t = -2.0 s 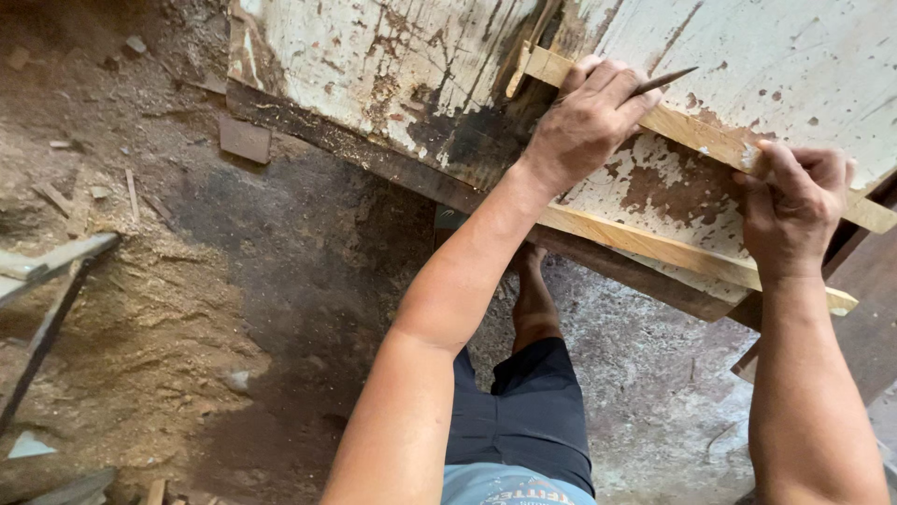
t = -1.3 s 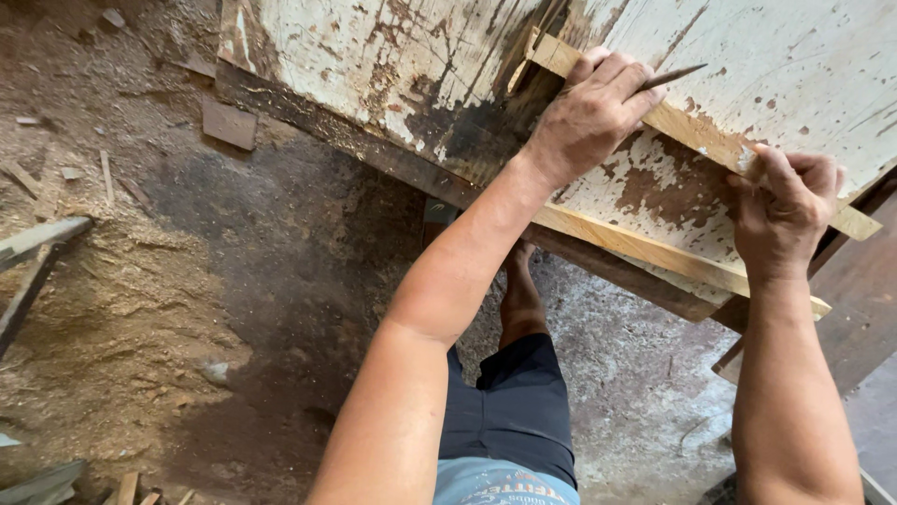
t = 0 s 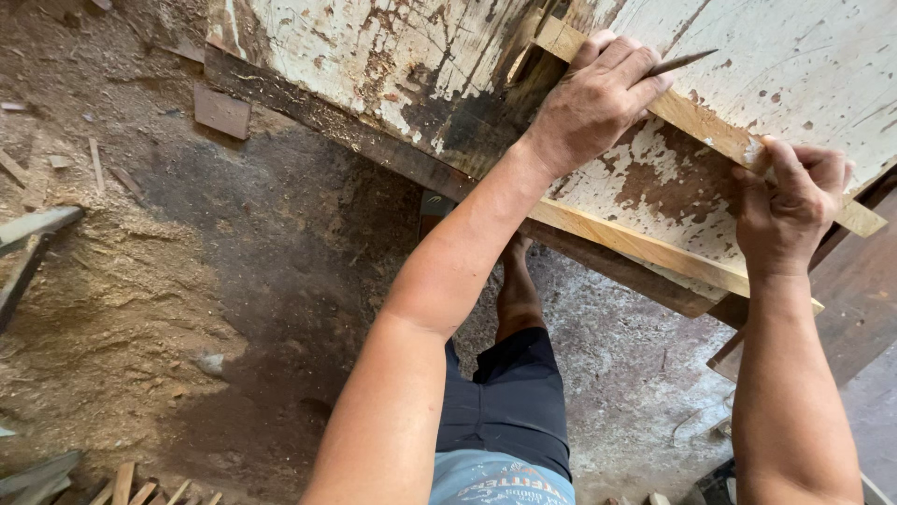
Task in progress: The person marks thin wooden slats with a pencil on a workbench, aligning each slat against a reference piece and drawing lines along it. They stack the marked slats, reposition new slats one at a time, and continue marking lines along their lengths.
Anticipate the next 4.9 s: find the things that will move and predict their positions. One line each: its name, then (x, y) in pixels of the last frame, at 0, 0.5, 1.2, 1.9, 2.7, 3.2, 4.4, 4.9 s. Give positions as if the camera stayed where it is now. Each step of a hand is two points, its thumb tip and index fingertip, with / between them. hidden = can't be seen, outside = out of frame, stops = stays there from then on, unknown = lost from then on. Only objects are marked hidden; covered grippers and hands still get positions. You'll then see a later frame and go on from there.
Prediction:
wooden slat with white paint spots: (708, 128) (753, 142) (663, 174) (654, 146) (663, 135) (669, 127) (675, 114) (676, 107)
dark pencil: (683, 62) (723, 100) (644, 139) (643, 106) (654, 93) (661, 84) (674, 71) (679, 61)
left hand: (657, 97)/(666, 76) (695, 105)/(717, 90) (626, 154)/(644, 142) (627, 129)/(639, 113) (635, 116)/(646, 99) (640, 111)/(652, 97) (654, 95)/(665, 77) (654, 89)/(668, 69)
right hand: (757, 186)/(760, 162) (869, 222)/(889, 197) (660, 207)/(685, 154) (721, 213)/(738, 185) (733, 203)/(748, 174) (736, 194)/(755, 166) (751, 190)/(763, 158) (751, 187)/(768, 156)

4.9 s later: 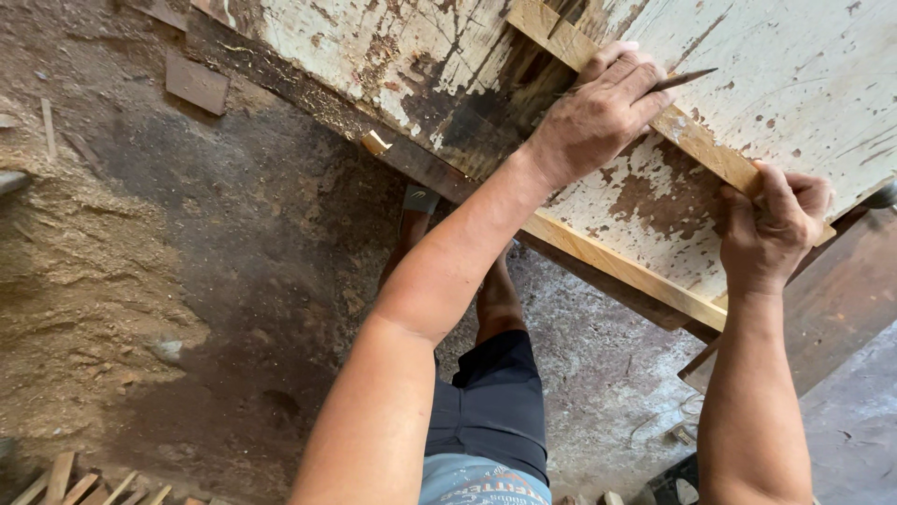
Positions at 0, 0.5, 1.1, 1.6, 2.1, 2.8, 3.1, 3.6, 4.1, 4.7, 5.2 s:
wooden slat with white paint spots: (673, 123) (661, 142) (666, 133) (674, 125) (694, 130) (674, 148) (679, 139) (701, 134) (876, 393) (827, 394) (821, 363)
plain wooden slat: (642, 276) (642, 276) (642, 276) (642, 276) (642, 276) (642, 276) (642, 276) (642, 276) (642, 276) (634, 284) (665, 177)
dark pencil: (683, 79) (663, 100) (673, 88) (682, 78) (689, 73) (668, 98) (677, 88) (689, 84) hidden hidden (629, 115)
left hand: (655, 104)/(671, 86) (646, 118)/(653, 106) (653, 114)/(665, 96) (660, 106)/(675, 87) (669, 99)/(677, 84) (646, 121)/(655, 105) (655, 113)/(666, 96) (693, 94)/(697, 75) (497, 40)/outside (580, 272)/(594, 233) (606, 152)/(627, 117)
right hand: (734, 207)/(754, 179) (723, 213)/(739, 190) (734, 213)/(748, 183) (737, 211)/(754, 181) (740, 206)/(756, 179) (720, 216)/(741, 190) (730, 214)/(749, 186) (744, 208)/(761, 178) (853, 379)/(859, 380) (794, 366)/(848, 382) (720, 239)/(732, 212)

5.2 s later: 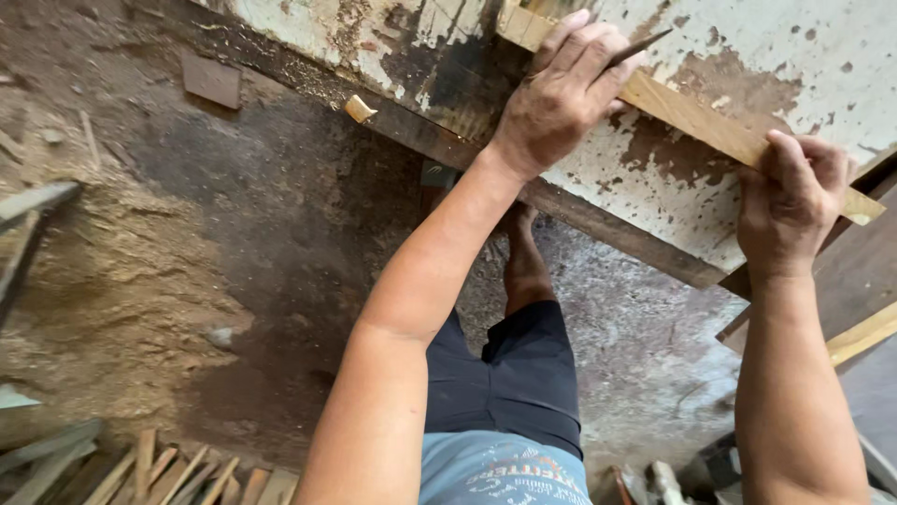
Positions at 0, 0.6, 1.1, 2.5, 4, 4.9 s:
plain wooden slat: (687, 116) (702, 102) (705, 99) (705, 95) (708, 88) (729, 65)
dark pencil: (638, 48) (659, 33) (664, 26) (667, 22) (676, 10) outside
left hand: (615, 95)/(634, 51) (637, 66)/(652, 39) (642, 59)/(654, 35) (647, 58)/(656, 30) (653, 55)/(663, 23) (668, 28)/outside
right hand: (757, 182)/(770, 149) (770, 174)/(784, 140) (768, 164)/(786, 135) (780, 167)/(794, 135) (775, 158)/(792, 129) (802, 140)/(818, 103)

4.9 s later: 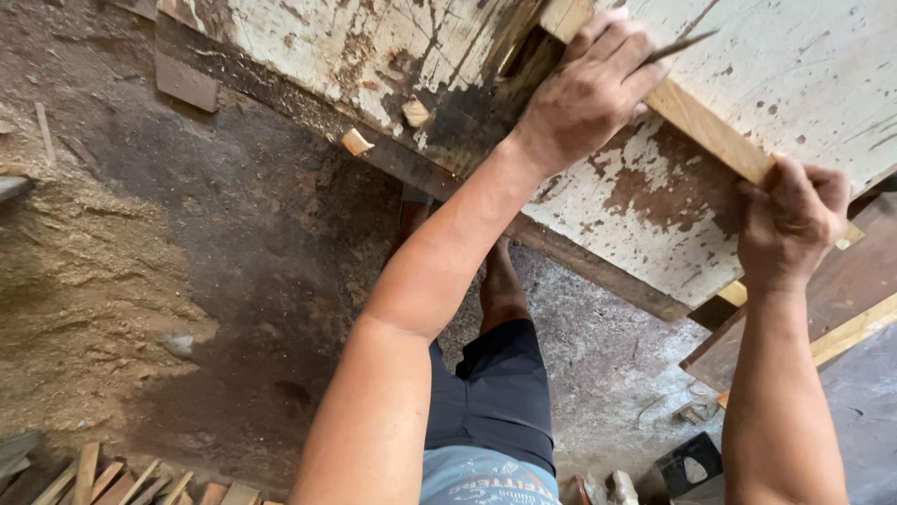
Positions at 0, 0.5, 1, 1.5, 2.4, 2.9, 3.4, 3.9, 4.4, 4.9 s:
plain wooden slat: (701, 123) (718, 206) (637, 178) (646, 143) (654, 137) (653, 135) (662, 141) (676, 135) (673, 123) (663, 122)
dark pencil: (680, 46) (651, 102) (627, 149) (644, 106) (650, 97) (646, 93) (622, 90) (617, 77) (632, 65) (658, 78)
left hand: (649, 88)/(666, 55) (630, 321)/(629, 287) (609, 161)/(624, 148) (624, 137)/(636, 110) (630, 136)/(642, 106) (626, 126)/(644, 96) (613, 131)/(639, 86) (612, 124)/(640, 78) (628, 114)/(652, 65) (642, 116)/(652, 84)
right hand: (760, 193)/(775, 164) (679, 248)/(723, 222) (706, 247)/(738, 222) (734, 228)/(750, 199) (744, 221)/(758, 194) (743, 221)/(756, 195) (735, 221)/(748, 197) (748, 207)/(763, 183) (757, 200)/(772, 173) (749, 212)/(763, 187)

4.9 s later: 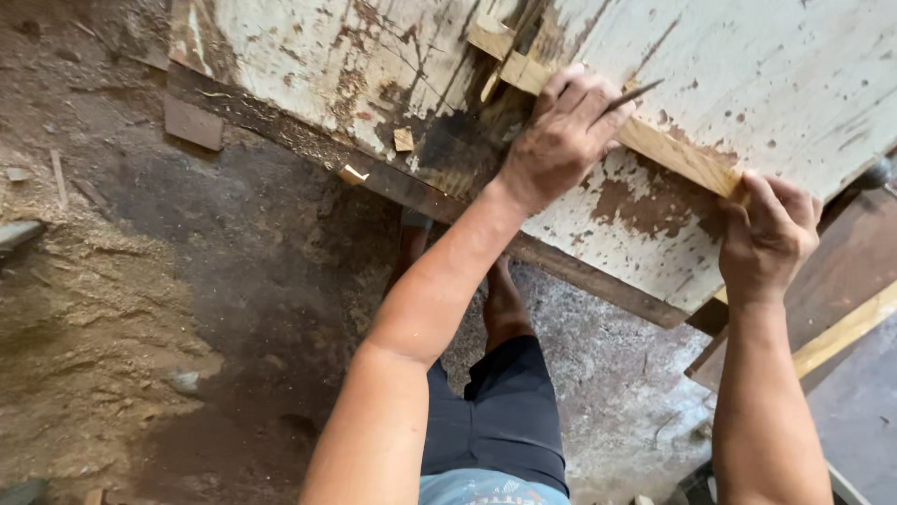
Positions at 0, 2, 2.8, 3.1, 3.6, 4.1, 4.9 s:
wooden slat with white paint spots: (845, 331) (829, 266) (808, 267) (801, 265) (817, 272) (810, 274) (832, 269)
plain wooden slat: (642, 136) (684, 225) (700, 247) (693, 246) (682, 240) (679, 237) (727, 248)
left hand: (621, 131)/(627, 102) (703, 39)/outside (604, 158)/(601, 132) (593, 152)/(591, 130) (568, 140)/(563, 117) (561, 128)/(549, 98) (625, 163)/(616, 141)
right hand: (734, 216)/(744, 191) (688, 333)/(690, 321) (773, 316)/(782, 308) (769, 314)/(777, 310) (774, 315)/(791, 304) (772, 313)/(791, 304) (707, 266)/(746, 230)

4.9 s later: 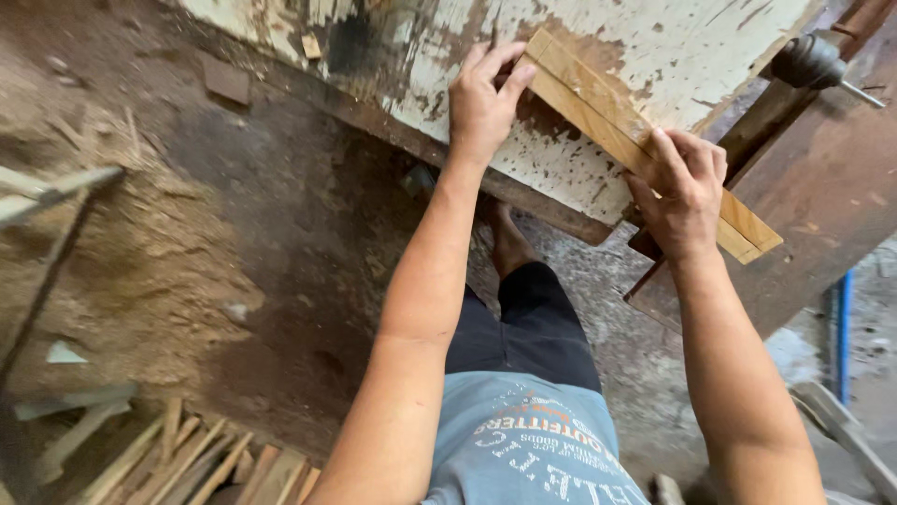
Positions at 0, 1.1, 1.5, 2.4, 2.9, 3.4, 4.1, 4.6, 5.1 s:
wooden slat with white paint spots: (653, 136) (638, 139) (665, 153) (250, 150) (139, 172) (275, 356) outside hidden hidden
plain wooden slat: (638, 154) (619, 160) (649, 173) (276, 159) (155, 189) (280, 354) outside hidden hidden
dark pencil: hidden (602, 73) (603, 75) (182, 238) (64, 140) hidden hidden hidden hidden
left hand: (530, 67)/(520, 45) (564, 134)/(622, 98) (564, 133)/(624, 99) (266, 247)/(228, 236) (151, 221)/(113, 176) (285, 362)/(292, 364) outside unknown
right hand: (630, 180)/(654, 133) (740, 249)/(783, 256) (712, 242)/(732, 235) (549, 299)/(562, 274) (511, 379)/(523, 362) (386, 261)/(393, 247) outside/(14, 90) (22, 213)/(43, 208) outside

